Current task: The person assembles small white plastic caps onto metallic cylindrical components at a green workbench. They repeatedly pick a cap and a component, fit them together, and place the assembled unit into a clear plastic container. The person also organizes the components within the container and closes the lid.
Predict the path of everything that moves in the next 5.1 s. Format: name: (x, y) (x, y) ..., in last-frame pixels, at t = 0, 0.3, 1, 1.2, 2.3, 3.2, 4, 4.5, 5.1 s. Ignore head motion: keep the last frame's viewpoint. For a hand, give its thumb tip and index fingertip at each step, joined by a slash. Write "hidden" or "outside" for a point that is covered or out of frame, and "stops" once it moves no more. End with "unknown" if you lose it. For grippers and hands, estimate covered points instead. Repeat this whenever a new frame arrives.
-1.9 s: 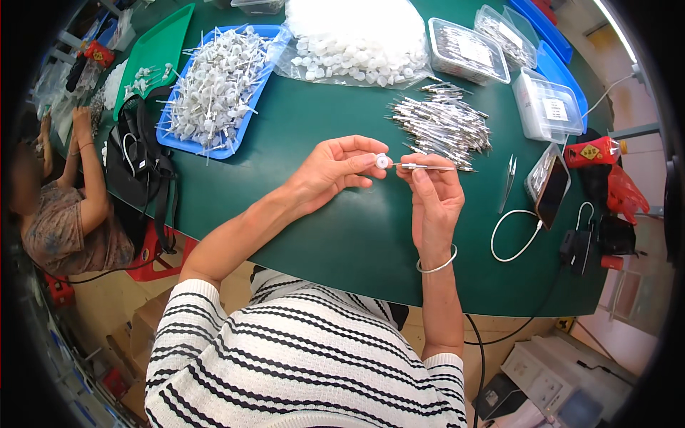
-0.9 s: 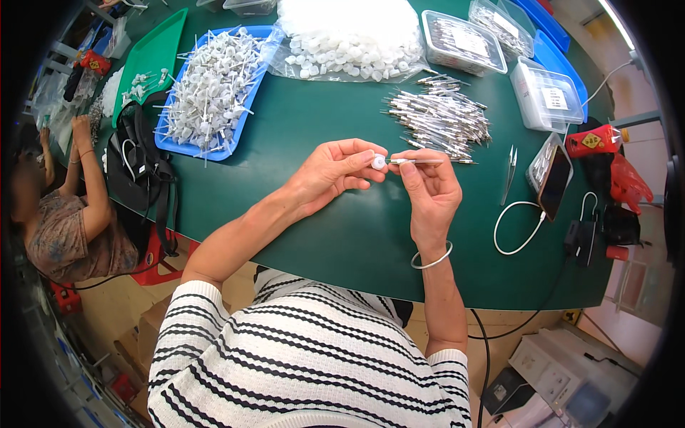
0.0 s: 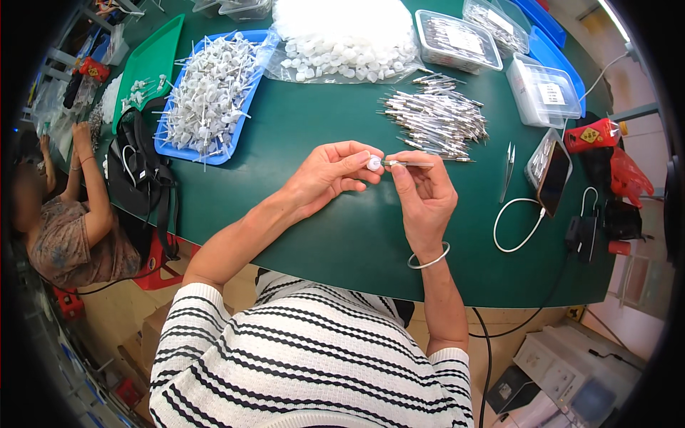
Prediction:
small white plastic cap: (374, 163) (373, 163) (372, 163) (372, 163) (372, 168) (373, 166) (375, 171) (377, 198) (363, 203)
thin metal cylindrical pin: (406, 164) (405, 164) (403, 167) (404, 167) (394, 172) (383, 170) hidden hidden hidden
right hand: (396, 168)/(399, 159) (395, 168)/(399, 159) (392, 169)/(397, 160) (394, 170)/(398, 161) (385, 175)/(388, 166) (384, 174)/(390, 173) (379, 175)/(378, 179) (384, 197)/(372, 207) (367, 195)/(358, 203)

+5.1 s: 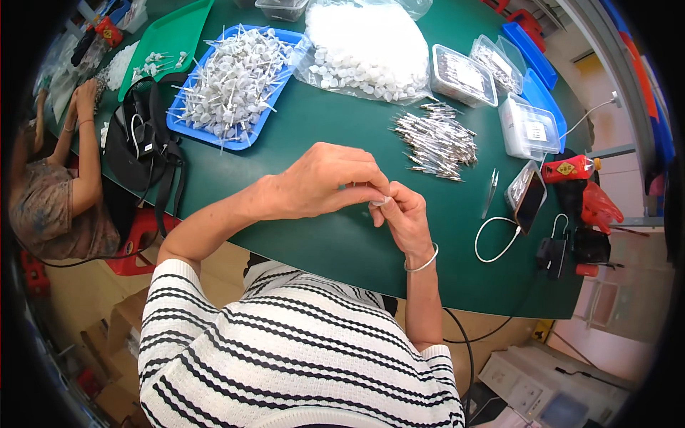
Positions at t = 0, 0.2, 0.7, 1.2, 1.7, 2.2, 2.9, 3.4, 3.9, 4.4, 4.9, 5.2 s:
clear lidded box of metal pins: (463, 76) (463, 76) (463, 76) (463, 76) (463, 76) (463, 76) (463, 76) (463, 76) (466, 77) (488, 99) (502, 107) (501, 110)
left hand: (376, 199)/(380, 191) (388, 194)/(388, 185) (394, 191)/(386, 188) (394, 198)/(387, 193) (389, 197)/(383, 189) (389, 208)/(385, 205) (383, 207)/(387, 200) (231, 57)/(226, 45) (240, 71)/(243, 54) (274, 98)/(279, 83) (299, 118)/(304, 103) (351, 109)/(357, 97)
right hand: (382, 196)/(371, 203) (384, 197)/(372, 204) (393, 198)/(376, 208) (391, 201)/(373, 209) (389, 201)/(374, 211) (385, 202)/(378, 217) (387, 201)/(369, 199) (440, 164)/(447, 149) (464, 96)/(463, 91) (479, 107)/(476, 100) (490, 117)/(493, 111) (464, 115)/(463, 112)

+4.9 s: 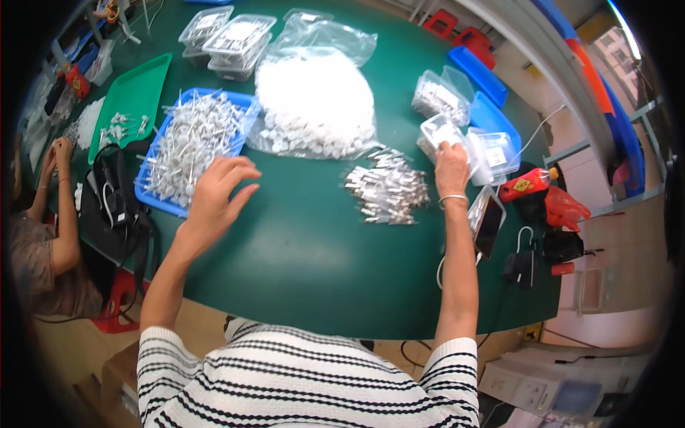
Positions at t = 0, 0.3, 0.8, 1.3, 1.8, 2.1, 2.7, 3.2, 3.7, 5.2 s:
clear labeled box of metal pins with lid: (441, 98) (441, 98) (441, 98) (441, 98) (441, 98) (434, 101) (430, 100) (415, 97) (426, 100) (426, 98)
left hand: (252, 190)/(254, 177) (300, 173)/(304, 161) (316, 158)/(322, 149) (342, 163)/(349, 154) (424, 67)/(424, 63) (421, 80)/(421, 78) (416, 79)/(417, 82) (404, 78)/(400, 73) (413, 119)/(417, 85) (418, 111)/(419, 84)
right hand: (437, 154)/(440, 147) (411, 157)/(409, 154) (388, 166)/(387, 165) (438, 155)/(436, 149) (457, 100)/(457, 91) (451, 104)/(450, 95) (449, 108)/(450, 98) (428, 99)/(429, 87) (452, 99)/(451, 92) (470, 115)/(465, 107)

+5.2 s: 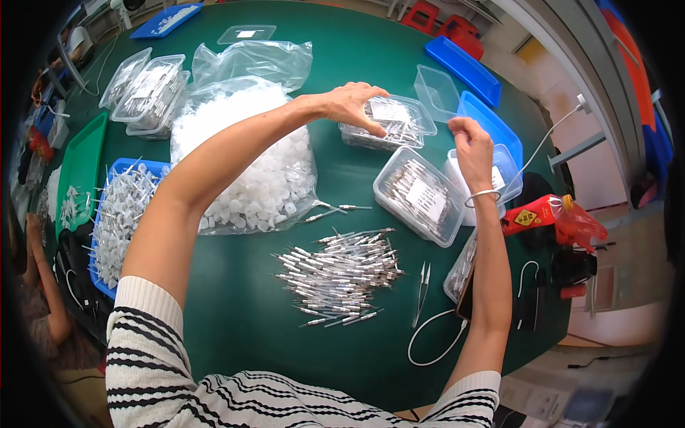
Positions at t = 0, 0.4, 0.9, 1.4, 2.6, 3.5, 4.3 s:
right hand: (454, 133)/(446, 122) (438, 133)/(433, 122) (406, 142)/(426, 131) (405, 141)/(427, 122) (430, 149)/(419, 139) (414, 121)/(417, 106) (424, 117)/(422, 104)

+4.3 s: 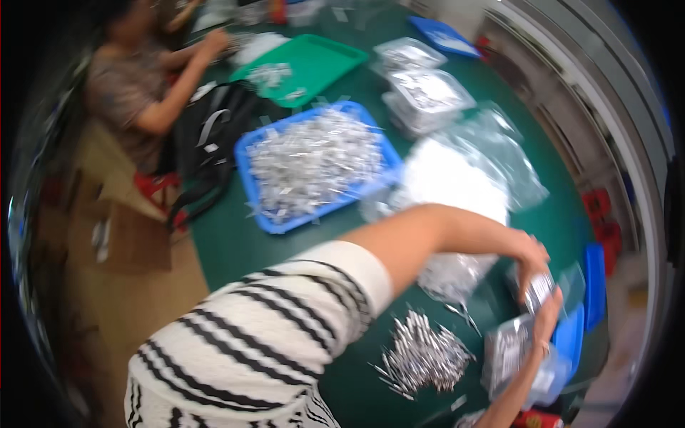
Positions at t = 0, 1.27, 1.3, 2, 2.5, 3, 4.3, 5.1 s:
clear labeled box of metal pins with lid: (533, 287) (523, 278) (524, 279) (518, 274) (522, 274) (531, 278) (522, 271) (419, 306)
left hand: (517, 309)/(538, 282) (504, 302)/(537, 259) (504, 302)/(536, 258) (500, 290)/(533, 254) (502, 293)/(529, 246) (509, 300)/(533, 252) (498, 294)/(531, 242) (392, 286)/(404, 279)
right hand: (551, 303)/(557, 292) (551, 275)/(555, 263) (556, 276)/(560, 265) (540, 276)/(545, 270) (548, 276)/(549, 267) (552, 284)/(552, 277) (551, 264)/(540, 258) (489, 323)/(477, 297)

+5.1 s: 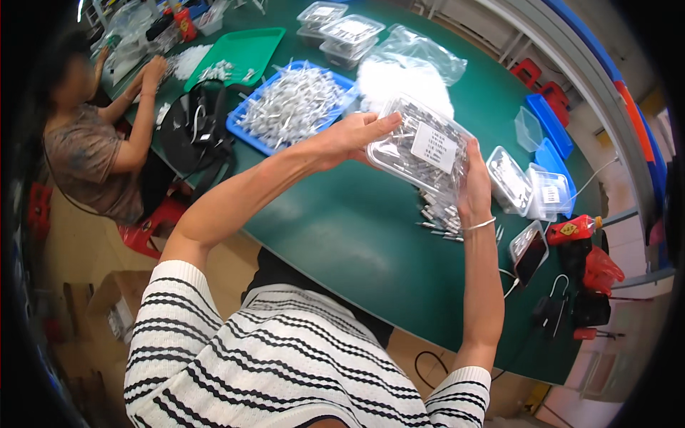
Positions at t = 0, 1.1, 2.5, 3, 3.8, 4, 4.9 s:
clear labeled box of metal pins with lid: (422, 147) (364, 194) (347, 215) (346, 212) (344, 215) (342, 215) (350, 213)
left hand: (401, 119)/(402, 134) (319, 200)/(331, 169) (307, 197)/(317, 181) (308, 172)/(329, 177) (311, 175)/(325, 176) (311, 174)/(327, 177) (323, 168)/(334, 173)
right hand: (472, 139)/(454, 131) (418, 182)/(400, 178) (408, 195)/(395, 181) (409, 201)/(395, 186) (399, 201)/(383, 190) (395, 202)/(376, 194) (384, 161)/(362, 171)

